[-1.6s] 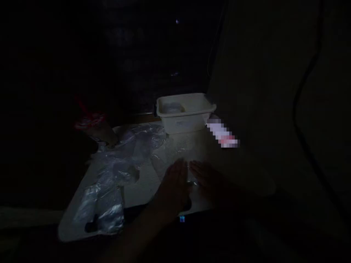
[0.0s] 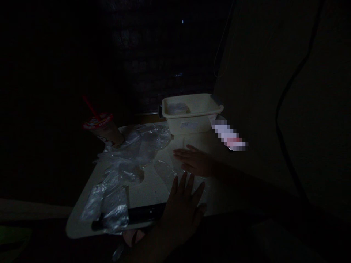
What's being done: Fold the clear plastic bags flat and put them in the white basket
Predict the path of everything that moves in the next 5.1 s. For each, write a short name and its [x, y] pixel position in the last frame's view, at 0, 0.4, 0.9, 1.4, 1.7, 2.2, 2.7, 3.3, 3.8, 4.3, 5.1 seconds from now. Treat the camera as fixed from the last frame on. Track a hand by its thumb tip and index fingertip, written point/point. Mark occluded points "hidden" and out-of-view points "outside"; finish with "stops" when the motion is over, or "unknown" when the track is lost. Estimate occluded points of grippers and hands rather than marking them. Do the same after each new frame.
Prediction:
clear plastic glove: [184, 168] [185, 167] [183, 172] [185, 172] [186, 170] [188, 168] [189, 170] [188, 168] [191, 167] [192, 168] [193, 171]
left hand: [205, 209]/[206, 185] [194, 199]/[196, 176] [174, 209]/[177, 192] [175, 193]/[170, 182] [173, 194]/[172, 182] [175, 196]/[177, 185] [187, 205]/[184, 180] [186, 211]/[185, 184] [219, 206]/[217, 186] [215, 199]/[213, 185] [194, 164]/[195, 154]
right hand: [182, 167]/[173, 157] [187, 147]/[182, 141] [162, 161]/[161, 160] [170, 150]/[169, 146] [178, 153]/[176, 151] [193, 143]/[184, 144] [169, 164]/[173, 146] [187, 140]/[189, 139] [214, 146]/[215, 145] [210, 143]/[208, 140] [196, 140]/[191, 145]

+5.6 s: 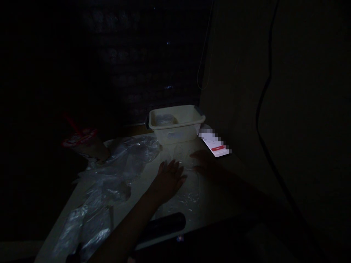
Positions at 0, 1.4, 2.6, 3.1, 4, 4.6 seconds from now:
clear plastic glove: [182, 183] [179, 189] [180, 193] [180, 182] [185, 180] [178, 178]
left hand: [184, 179]/[184, 169] [149, 220]/[158, 197] [161, 207]/[167, 204] [162, 191]/[163, 183] [177, 188]/[173, 171] [176, 188]/[173, 170]
right hand: [194, 168]/[190, 158] [199, 226]/[195, 225] [205, 201]/[197, 192] [198, 185]/[196, 184] [201, 180]/[199, 172] [171, 183]/[172, 167]

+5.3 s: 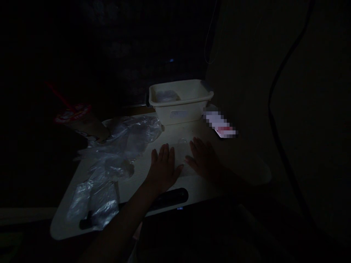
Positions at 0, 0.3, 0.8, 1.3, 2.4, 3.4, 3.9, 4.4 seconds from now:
clear plastic glove: [183, 156] [182, 156] [182, 156] [185, 157] [185, 149] [177, 157] [181, 163] [178, 164]
right hand: [185, 159]/[189, 144] [186, 159]/[189, 144] [185, 159]/[189, 144] [200, 143]/[194, 137] unknown

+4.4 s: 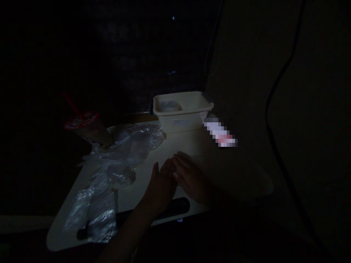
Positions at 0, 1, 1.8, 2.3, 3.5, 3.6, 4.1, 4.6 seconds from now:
clear plastic glove: [180, 172] [187, 171] [182, 172] [174, 151] [179, 157] [180, 156] [175, 159] [176, 160]
left hand: [175, 179]/[179, 164] [177, 180]/[176, 164] [173, 168]/[175, 157] [173, 151]/[174, 150] [168, 156]/[173, 155] [168, 155]/[174, 151] [177, 165]/[177, 151] [177, 166]/[177, 152]
right hand: [177, 173]/[172, 159] [199, 166]/[198, 155] [188, 154]/[187, 157] [188, 138]/[184, 139] [185, 146]/[181, 147] [189, 145]/[185, 143] [172, 165]/[171, 149] [173, 166]/[173, 151]

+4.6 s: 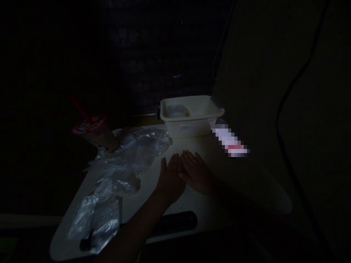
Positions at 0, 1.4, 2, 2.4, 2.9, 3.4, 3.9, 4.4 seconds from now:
clear plastic glove: [182, 168] [182, 168] [186, 163] [184, 165] [181, 162] [178, 154] [179, 99] [175, 109]
left hand: [184, 175]/[184, 159] [183, 174]/[183, 160] [186, 174]/[183, 159] [169, 161]/[168, 152] [173, 162]/[173, 167] [163, 158]/[165, 155] [167, 161]/[161, 149] [167, 161]/[162, 149]
right hand: [180, 174]/[180, 158] [179, 174]/[179, 158] [185, 160]/[182, 153] [188, 159]/[187, 159] [183, 154]/[181, 149] [183, 151]/[185, 149] [187, 97]/[189, 95] [178, 102]/[180, 103]

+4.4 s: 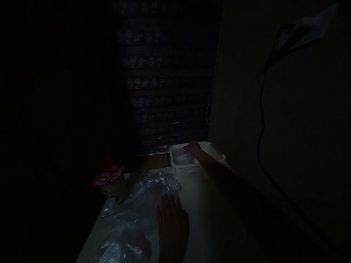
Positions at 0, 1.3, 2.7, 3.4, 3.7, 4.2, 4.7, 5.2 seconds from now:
clear plastic glove: [147, 202] [138, 205] [194, 204] [192, 213] [190, 207] [202, 202] [202, 209] [201, 194]
left hand: [180, 213]/[174, 198] [125, 229]/[128, 214] [186, 204]/[174, 184] [182, 197]/[184, 202] [191, 195]/[191, 202] [183, 202]/[183, 209] [194, 201]/[198, 203] [180, 199]/[182, 193]
right hand: [185, 148]/[187, 149] [149, 206]/[152, 208] [205, 210]/[205, 211] [221, 194]/[211, 193] [209, 200]/[202, 184] [221, 184]/[221, 187] [210, 199]/[202, 183] [217, 176]/[216, 179]

